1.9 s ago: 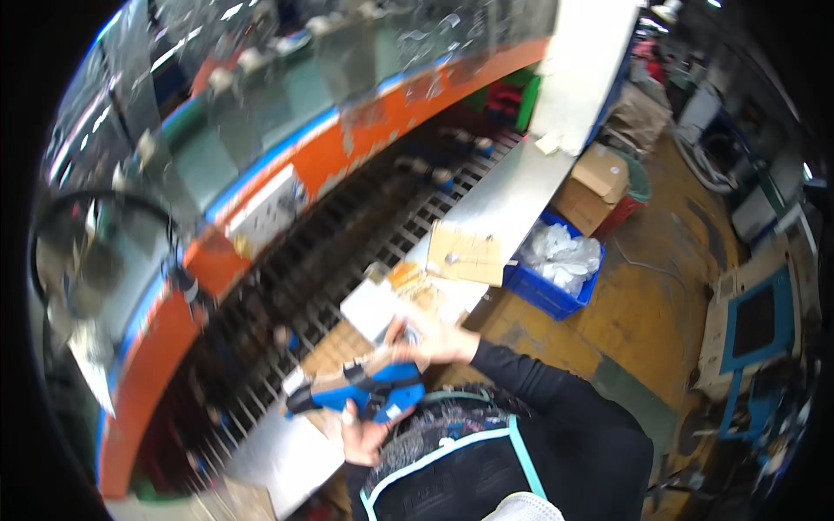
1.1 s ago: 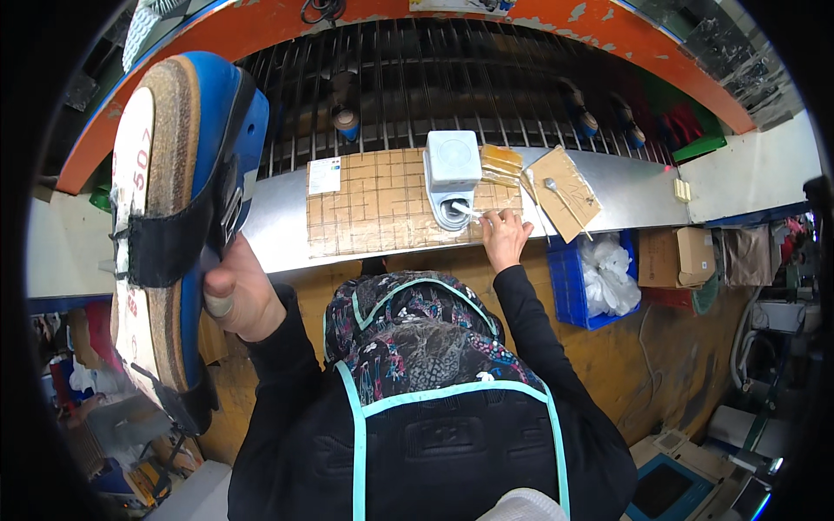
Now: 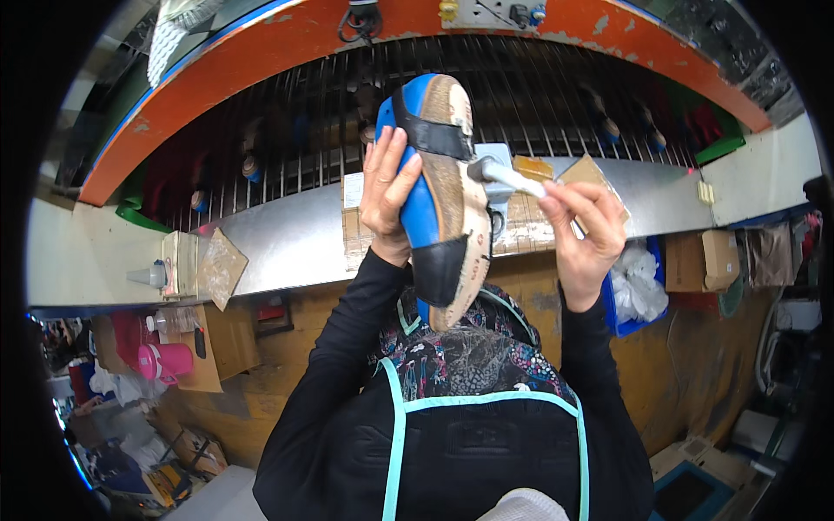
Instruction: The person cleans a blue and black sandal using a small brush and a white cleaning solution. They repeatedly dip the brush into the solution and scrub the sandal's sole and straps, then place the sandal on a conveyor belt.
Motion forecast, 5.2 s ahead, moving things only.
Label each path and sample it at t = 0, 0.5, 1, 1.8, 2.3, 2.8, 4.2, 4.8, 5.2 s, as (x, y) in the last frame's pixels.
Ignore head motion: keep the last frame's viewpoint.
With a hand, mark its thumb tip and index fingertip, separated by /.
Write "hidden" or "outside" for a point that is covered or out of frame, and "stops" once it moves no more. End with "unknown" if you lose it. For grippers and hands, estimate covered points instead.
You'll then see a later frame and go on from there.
blue and black sandal on a last: (438, 198) (444, 210) (443, 206) (454, 213) (464, 208) (460, 199) (439, 201) (452, 186) (436, 181)
small white brush: (513, 180) (504, 156) (507, 154) (523, 161) (520, 187) (518, 206) (499, 224) (517, 187) (497, 231)
left hand: (443, 183)/(421, 159) (444, 203)/(441, 194) (442, 201)/(444, 193) (452, 207)/(458, 194) (462, 200)/(470, 182) (461, 189)/(457, 165) (439, 182)/(436, 163) (453, 171)/(430, 145) (446, 171)/(418, 136)
right hand: (535, 204)/(545, 186) (519, 179)/(531, 164) (533, 172)/(543, 156) (549, 179)/(560, 163) (548, 200)/(556, 181) (539, 217)/(545, 201) (519, 236)/(524, 219) (533, 216)/(539, 204) (514, 248)/(518, 235)

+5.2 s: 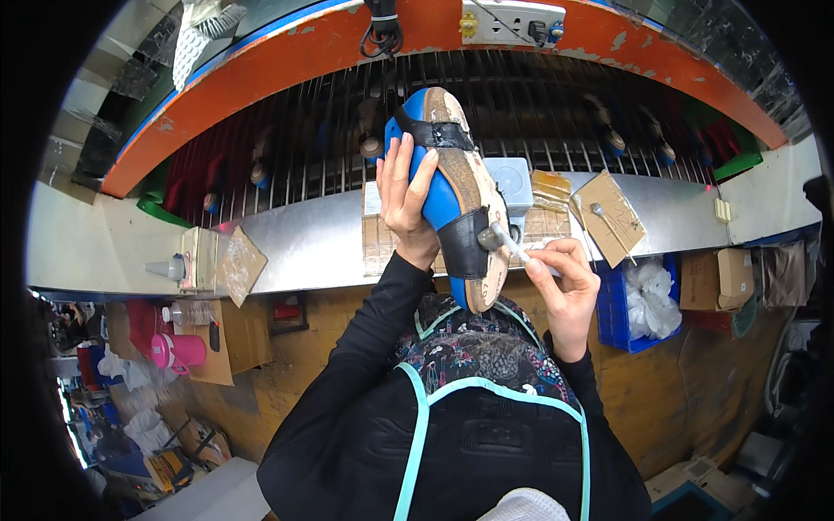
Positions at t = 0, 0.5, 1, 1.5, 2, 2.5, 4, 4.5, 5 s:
blue and black sandal on a last: (453, 195) (445, 194) (452, 186) (463, 179) (475, 186) (489, 200) (521, 264) (501, 252) (347, 237)
small white brush: (511, 246) (506, 231) (522, 256) (526, 226) (528, 228) (518, 202) (539, 192) (569, 213) (521, 239)
left hand: (464, 185)/(438, 151) (449, 179)/(428, 149) (443, 169)/(433, 136) (450, 169)/(443, 133) (464, 180)/(451, 146) (480, 245)/(471, 194) (507, 325)/(528, 291) (497, 312)/(517, 270) (327, 208)/(383, 182)
right hand: (527, 264)/(531, 251) (524, 248)/(530, 232) (529, 267)/(535, 252) (542, 247)/(549, 235) (535, 245)/(544, 231) (531, 219)/(537, 204) (556, 201)/(558, 190) (580, 229)/(579, 222) (537, 250)/(539, 252)

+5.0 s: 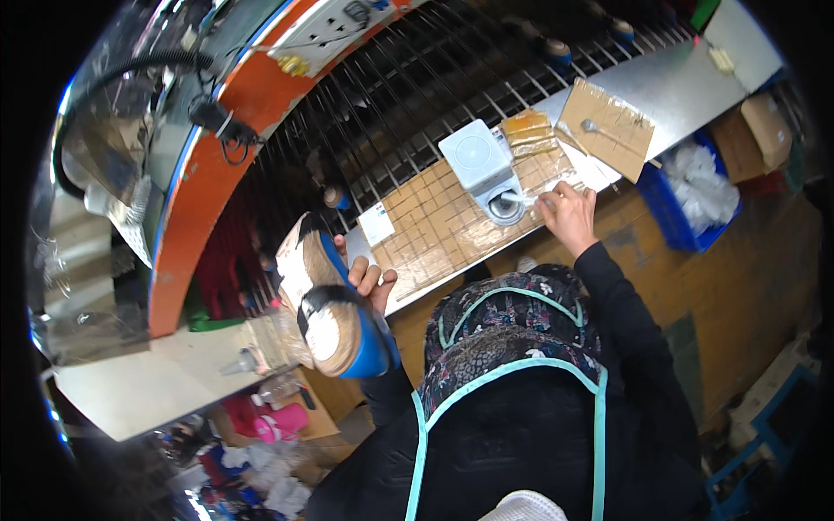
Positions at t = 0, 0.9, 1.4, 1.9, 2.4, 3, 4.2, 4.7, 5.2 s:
blue and black sandal on a last: (332, 302) (339, 298) (352, 313) (376, 264) (419, 237) (429, 246) (449, 234) (447, 238) (439, 233)
small white brush: (521, 199) (514, 202) (515, 203) (531, 208) (456, 213) (437, 189) (478, 216) (459, 192) (465, 211)
left hand: (304, 288)/(338, 237) (321, 284)/(353, 246) (323, 301)/(356, 258) (325, 264)/(388, 228) (373, 237)/(424, 217) (423, 264)/(420, 217) (397, 214)/(450, 200) (412, 226)/(446, 217) (403, 220)/(435, 213)
right hand: (542, 203)/(545, 203) (533, 207)/(536, 206) (533, 206)/(537, 205) (543, 214)/(543, 216) (486, 222)/(483, 204) (472, 205)/(471, 185) (505, 224)/(504, 211) (493, 208)/(495, 189) (497, 216)/(494, 199)

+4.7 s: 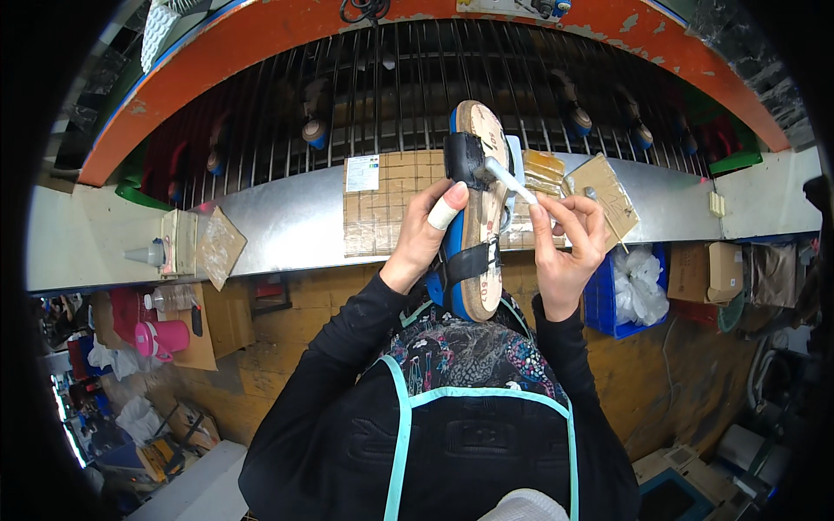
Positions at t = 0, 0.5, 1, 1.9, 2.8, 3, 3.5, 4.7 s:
blue and black sandal on a last: (473, 215) (469, 207) (462, 193) (467, 195) (410, 240) (410, 231) (417, 224) (427, 209)
small white brush: (511, 182) (503, 201) (497, 223) (511, 258) (510, 229) (515, 226) (495, 242) (483, 239)
left hand: (459, 186)/(473, 198) (453, 177)/(466, 188) (447, 158)/(465, 170) (450, 147)/(475, 162) (382, 201)/(409, 200) (382, 194)/(409, 193) (392, 183)/(415, 185) (412, 180)/(418, 174)
right hand: (531, 210)/(542, 197) (526, 219)/(534, 204) (520, 240)/(528, 224) (534, 267)/(540, 249) (519, 235)/(523, 238) (522, 231)/(526, 233) (514, 258)/(512, 252) (512, 255)/(515, 240)

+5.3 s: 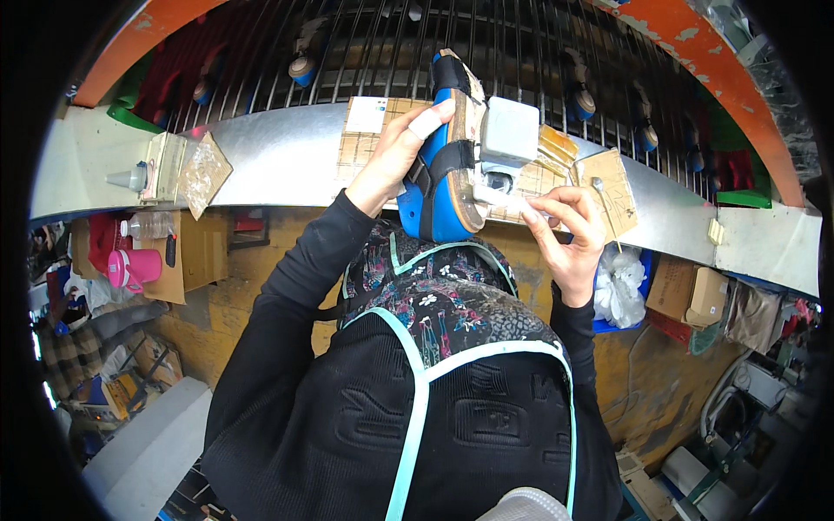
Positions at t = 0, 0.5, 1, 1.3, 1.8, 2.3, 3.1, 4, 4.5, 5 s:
blue and black sandal on a last: (448, 154) (449, 177) (456, 229) (459, 245) (451, 264) (434, 138) (404, 133) (433, 81) (433, 68) (433, 68)
small white brush: (500, 199) (503, 197) (486, 194) (486, 207) (472, 219) (455, 213) (477, 73) (517, 208) (509, 204) (515, 215)
left hand: (444, 107)/(456, 113) (456, 117)/(481, 130) (469, 181)/(501, 231) (462, 199)/(499, 223) (448, 238)/(479, 216) (396, 94)/(452, 112) (357, 111)/(410, 114) (405, 64)/(446, 80) (399, 250)/(406, 248) (372, 300)/(368, 284)
right hand: (523, 216)/(531, 199) (525, 203)/(530, 186) (511, 197)/(511, 177) (509, 204)/(508, 184) (502, 211)/(497, 193) (488, 225)/(495, 209) (496, 104)/(508, 91) (524, 219)/(527, 221) (511, 230)/(519, 218) (501, 320)/(508, 312)

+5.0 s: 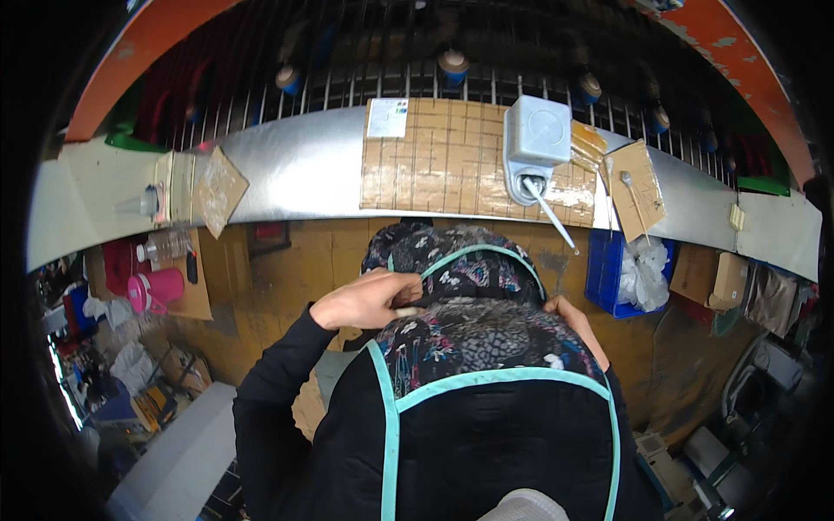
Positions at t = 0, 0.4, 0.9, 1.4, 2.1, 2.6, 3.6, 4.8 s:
black waist bag: hidden hidden (525, 312) (517, 319) (525, 316) hidden hidden (295, 134)
left hand: (411, 315)/(406, 298) (464, 284)/(464, 272) (518, 329)/(520, 311) (498, 313)/(514, 299) (502, 305)/(509, 286) (402, 198)/(399, 208) (343, 364)/(346, 360) (131, 178)/(145, 177)
right hand: (538, 325)/(544, 315) (544, 337)/(545, 331) (546, 338)/(548, 342) (539, 334)/(529, 350) (551, 324)/(535, 342) (520, 377)/(509, 383) (501, 358)/(498, 361) (334, 148)/(351, 147)

